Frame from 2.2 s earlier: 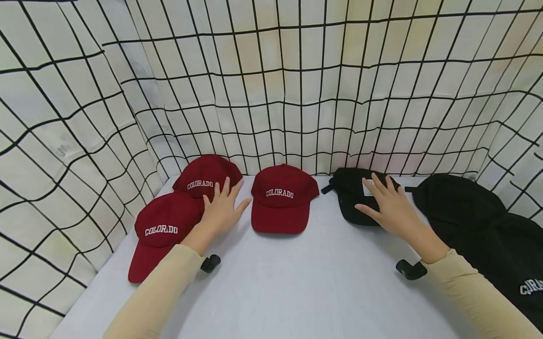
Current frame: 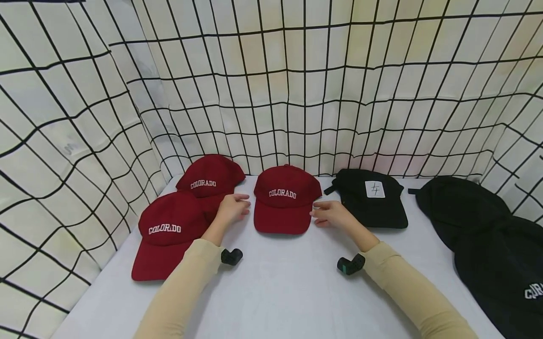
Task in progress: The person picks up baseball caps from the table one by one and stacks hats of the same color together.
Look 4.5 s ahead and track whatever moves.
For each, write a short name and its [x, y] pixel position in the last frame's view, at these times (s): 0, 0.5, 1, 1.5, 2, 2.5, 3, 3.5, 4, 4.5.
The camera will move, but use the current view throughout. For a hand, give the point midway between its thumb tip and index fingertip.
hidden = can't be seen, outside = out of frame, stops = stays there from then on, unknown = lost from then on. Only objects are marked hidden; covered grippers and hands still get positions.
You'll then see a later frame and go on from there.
red COLORADO baseball cap: [285, 199] [285, 199] [284, 198] [281, 198] [282, 196] [281, 195] [281, 195] [279, 198] [278, 202] [277, 209]
left hand: [239, 199] [243, 205] [245, 205] [243, 203] [244, 202] [243, 200] [242, 200] [239, 202] [237, 206] [236, 211]

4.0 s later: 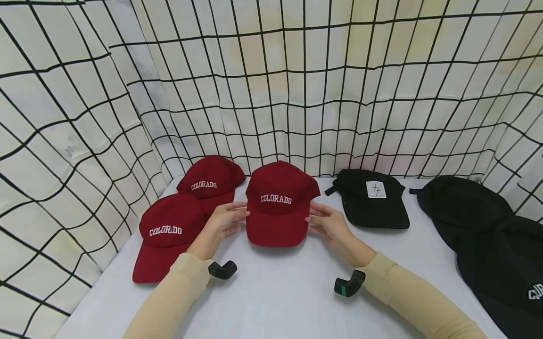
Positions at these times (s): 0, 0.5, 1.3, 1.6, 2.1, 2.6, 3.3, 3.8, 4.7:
red COLORADO baseball cap: [279, 203] [278, 210] [276, 220] [274, 224] [273, 231] [271, 240] [270, 249] [269, 258] [268, 260]
left hand: [238, 207] [236, 212] [235, 220] [232, 224] [231, 230] [228, 238] [224, 250] [222, 256] [222, 258]
right hand: [298, 209] [299, 216] [299, 223] [297, 228] [296, 234] [295, 242] [294, 252] [293, 260] [296, 262]

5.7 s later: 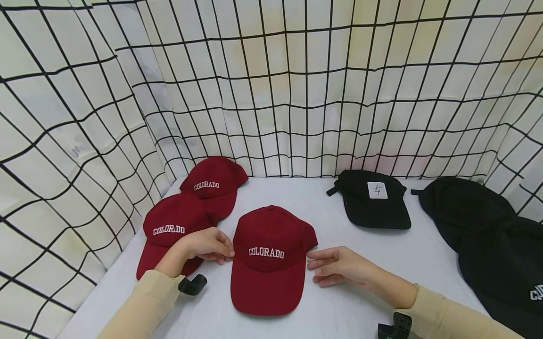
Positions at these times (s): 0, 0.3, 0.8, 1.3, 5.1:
left hand: [224, 254] [219, 247] [200, 226] [155, 206] [135, 237]
right hand: [300, 262] [297, 260] [278, 254] [256, 249] [194, 230]

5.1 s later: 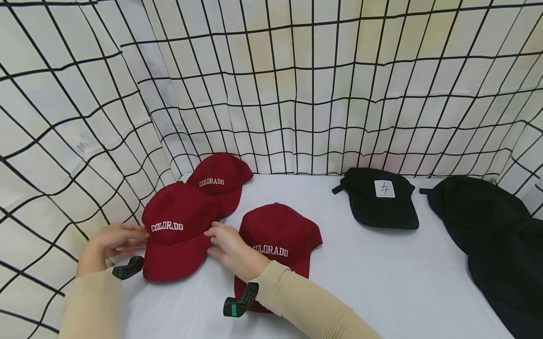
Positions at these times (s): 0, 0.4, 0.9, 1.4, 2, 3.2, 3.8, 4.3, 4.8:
red COLORADO baseball cap: [175, 232] [178, 224] [182, 212] [189, 199] [201, 189] [236, 181] [253, 184] [265, 189] [271, 195]
left hand: [141, 233] [144, 225] [147, 212] [150, 197] [160, 190] [194, 185] [210, 187] [220, 190] [226, 196]
right hand: [198, 227] [201, 221] [206, 211] [215, 199] [230, 190] [264, 184] [281, 187] [293, 194] [298, 200]

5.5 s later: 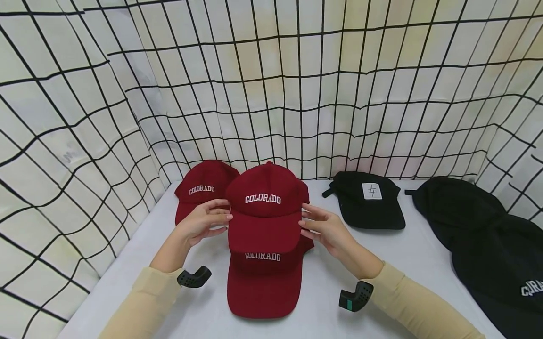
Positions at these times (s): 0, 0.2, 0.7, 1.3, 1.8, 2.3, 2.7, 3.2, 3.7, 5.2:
red COLORADO baseball cap: [266, 206] [266, 208] [268, 211] [270, 217] [269, 222] [267, 226] [265, 228] [267, 235] [265, 240] [265, 249]
left hand: [221, 209] [222, 210] [224, 212] [226, 215] [226, 219] [225, 222] [223, 223] [224, 225] [224, 231] [223, 244]
right hand: [292, 211] [293, 214] [294, 217] [296, 223] [296, 229] [294, 233] [292, 237] [292, 243] [291, 247] [291, 253]

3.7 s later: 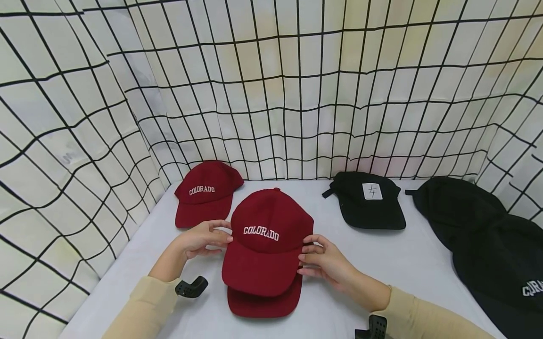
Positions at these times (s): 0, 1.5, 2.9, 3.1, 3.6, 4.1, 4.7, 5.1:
red COLORADO baseball cap: [266, 241] [266, 249] [266, 254] stops
left hand: [224, 232] [224, 244] [222, 249] [222, 251] [223, 252] [220, 248] [205, 215] [186, 205]
right hand: [291, 247] [291, 253] [292, 260] [291, 260] [292, 260] [298, 262] [267, 249] [229, 243]

